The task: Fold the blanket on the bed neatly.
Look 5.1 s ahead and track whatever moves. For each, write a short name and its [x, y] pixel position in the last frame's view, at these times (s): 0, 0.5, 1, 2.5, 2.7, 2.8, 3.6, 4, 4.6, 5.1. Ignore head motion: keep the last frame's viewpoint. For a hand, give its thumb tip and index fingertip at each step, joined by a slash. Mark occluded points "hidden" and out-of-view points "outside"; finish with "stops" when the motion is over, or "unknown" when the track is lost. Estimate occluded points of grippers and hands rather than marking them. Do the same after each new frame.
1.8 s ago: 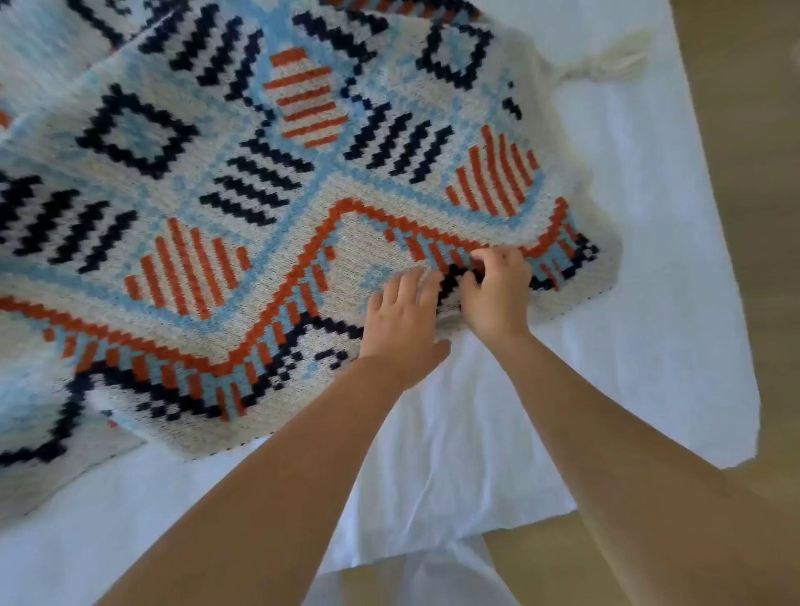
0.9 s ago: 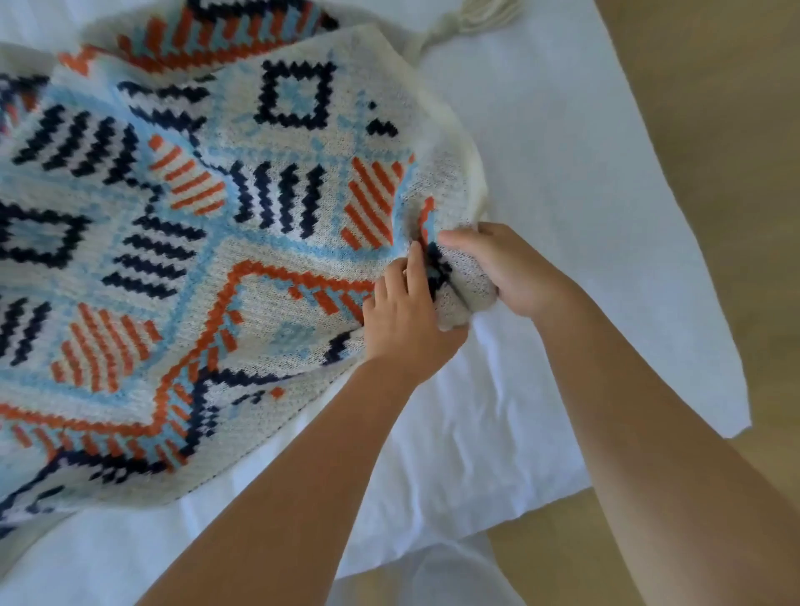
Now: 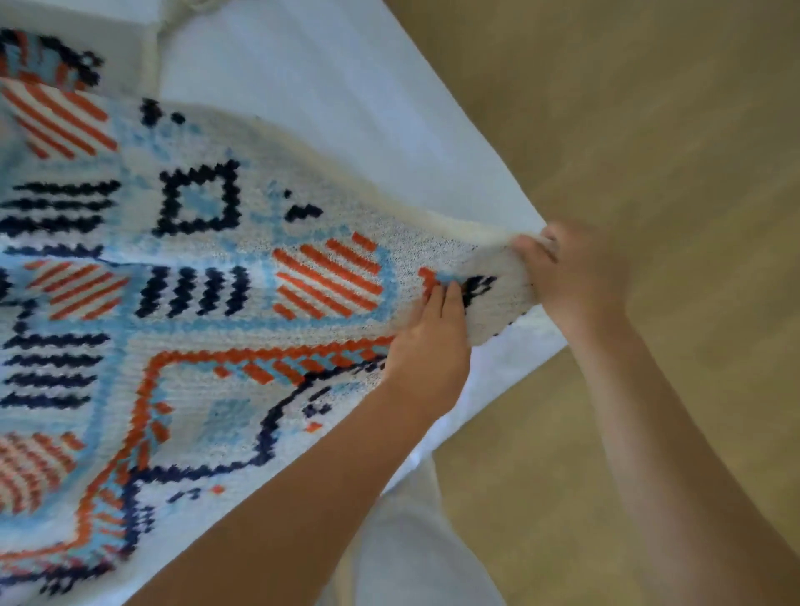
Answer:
patterned knit blanket with tassels: [175, 300] [130, 314] [148, 321] [170, 112] [149, 121] [173, 132] [173, 132] [19, 373] outside outside
left hand: [453, 333]/[452, 271] [429, 342]/[433, 313] [234, 156]/[242, 108] outside outside outside [190, 516]/[178, 476] outside outside outside
right hand: [527, 230]/[554, 263] [426, 258]/[434, 233] [268, 135]/[289, 140] outside outside outside [260, 468]/[258, 420] outside/[53, 581] outside outside

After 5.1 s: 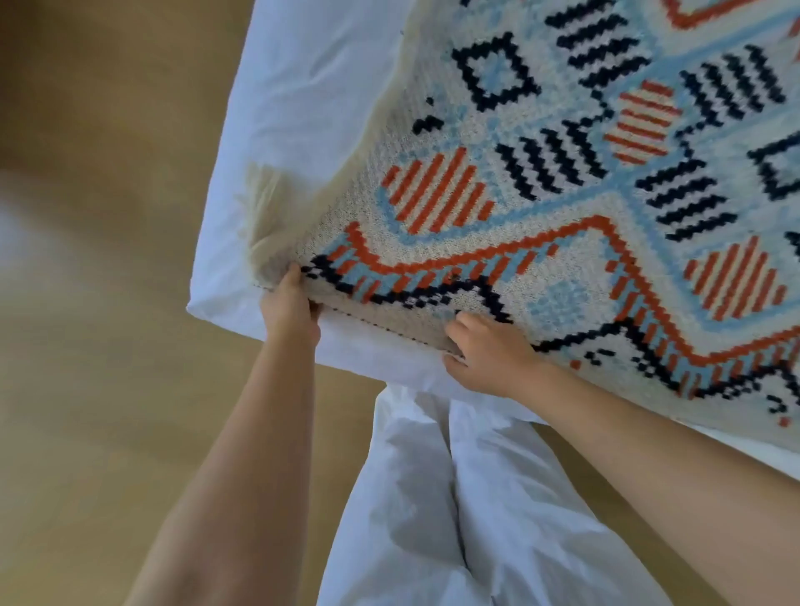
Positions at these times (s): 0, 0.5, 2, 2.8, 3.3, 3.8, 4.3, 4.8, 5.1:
patterned knit blanket with tassels: [600, 169] [601, 110] [602, 15] [572, 10] [566, 131] [543, 174] [594, 181] [611, 162] [611, 162]
left hand: [303, 262]/[301, 270] [348, 147]/[325, 108] outside outside [329, 223]/[304, 238] [304, 269]/[283, 274] [295, 288]/[292, 246] [614, 461]/[595, 454] outside
right hand: [444, 342]/[450, 339] [402, 170]/[407, 172] outside outside [348, 210]/[375, 184] [332, 316]/[338, 259] [373, 337]/[362, 293] [690, 526]/[704, 545] outside

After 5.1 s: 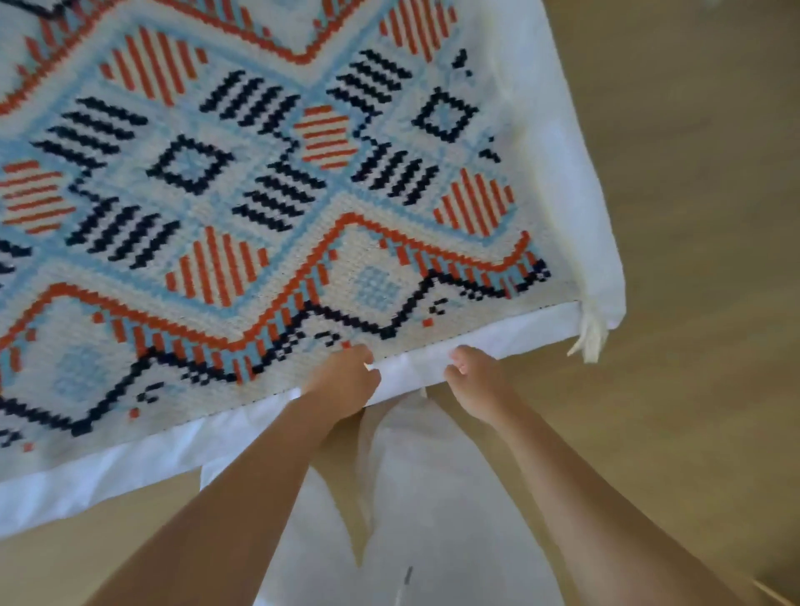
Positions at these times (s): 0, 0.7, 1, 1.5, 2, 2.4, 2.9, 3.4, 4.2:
patterned knit blanket with tassels: [238, 181] [263, 198] [262, 195] [178, 186] [200, 206] [214, 186] [193, 207] [186, 224] [247, 263]
left hand: [371, 364]/[372, 355] [516, 268]/[487, 261] [521, 269]/[486, 252] [383, 290]/[388, 279] [71, 390]/[62, 385] outside outside outside outside
right hand: [452, 364]/[454, 363] [522, 232]/[530, 234] [519, 232]/[527, 220] [382, 227]/[386, 234] [40, 292]/[57, 307] outside outside outside outside

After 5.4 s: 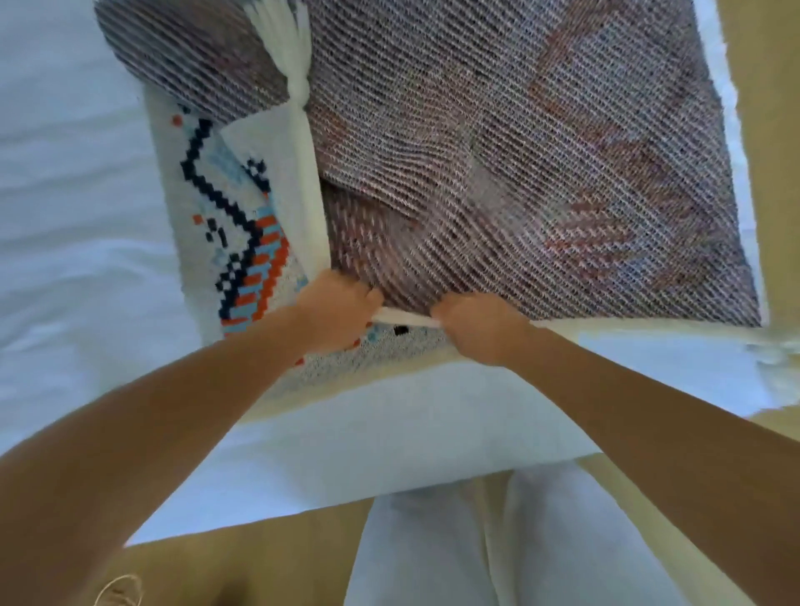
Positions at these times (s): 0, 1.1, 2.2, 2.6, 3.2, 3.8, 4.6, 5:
patterned knit blanket with tassels: [462, 162] [435, 178] [371, 189] [424, 135] [418, 140] [418, 161] [400, 171] [400, 171]
left hand: [364, 315]/[365, 304] [202, 310]/[192, 313] [194, 481]/[196, 427] [190, 257]/[179, 255] [172, 200]/[168, 213] [225, 278]/[194, 292] [547, 355]/[529, 330] [731, 276]/[681, 263]
right hand: [456, 318]/[438, 313] [295, 348]/[289, 339] [202, 392]/[225, 375] [180, 208]/[214, 198] [121, 129]/[140, 140] [302, 315]/[302, 278] [595, 353]/[588, 326] [717, 207]/[730, 196]

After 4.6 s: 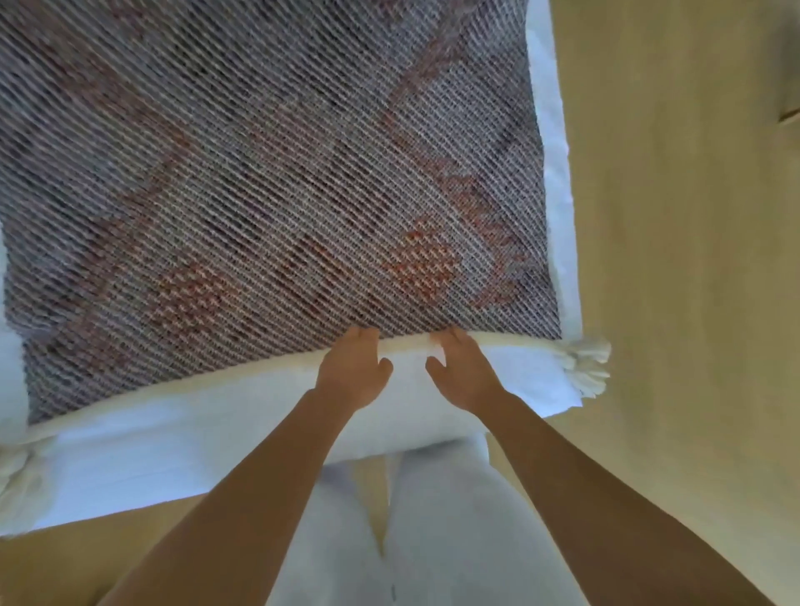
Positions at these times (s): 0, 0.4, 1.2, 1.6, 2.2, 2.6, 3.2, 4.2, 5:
patterned knit blanket with tassels: [288, 169] [288, 169] [253, 187] [246, 179] [201, 182] [193, 207] [192, 183] [229, 220] [208, 200]
left hand: [385, 355]/[378, 332] [541, 295]/[509, 281] [390, 313]/[390, 316] [103, 351]/[115, 348] [75, 410]/[67, 426] [34, 430]/[42, 428] [19, 290]/[16, 272] outside/[6, 33] [95, 12]/outside
right hand: [429, 356]/[431, 331] [538, 237]/[555, 228] [384, 213]/[388, 225] [90, 244]/[105, 248] outside/[15, 295] outside/[39, 344] [43, 304]/[55, 286] [60, 87]/[71, 36] [131, 6]/outside

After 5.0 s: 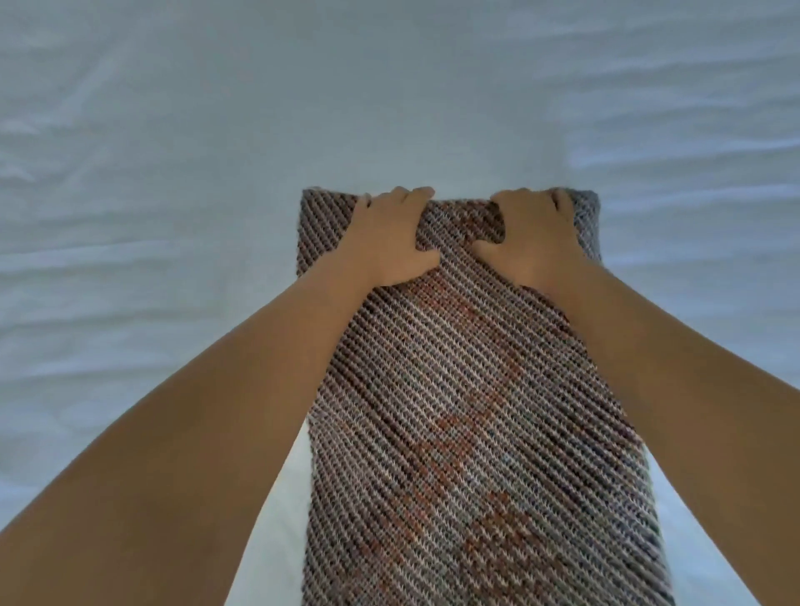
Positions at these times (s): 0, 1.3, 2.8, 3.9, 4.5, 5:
patterned knit blanket with tassels: [469, 400] [478, 378] [458, 421] [465, 402] [487, 601] [481, 557]
left hand: [440, 248]/[430, 181] [360, 236]/[343, 213] [345, 587]/[288, 548] [392, 272]/[378, 245] outside/[368, 594] outside
right hand: [471, 239]/[491, 198] [384, 322]/[397, 281] [379, 546]/[379, 479] [499, 257]/[530, 223] outside outside

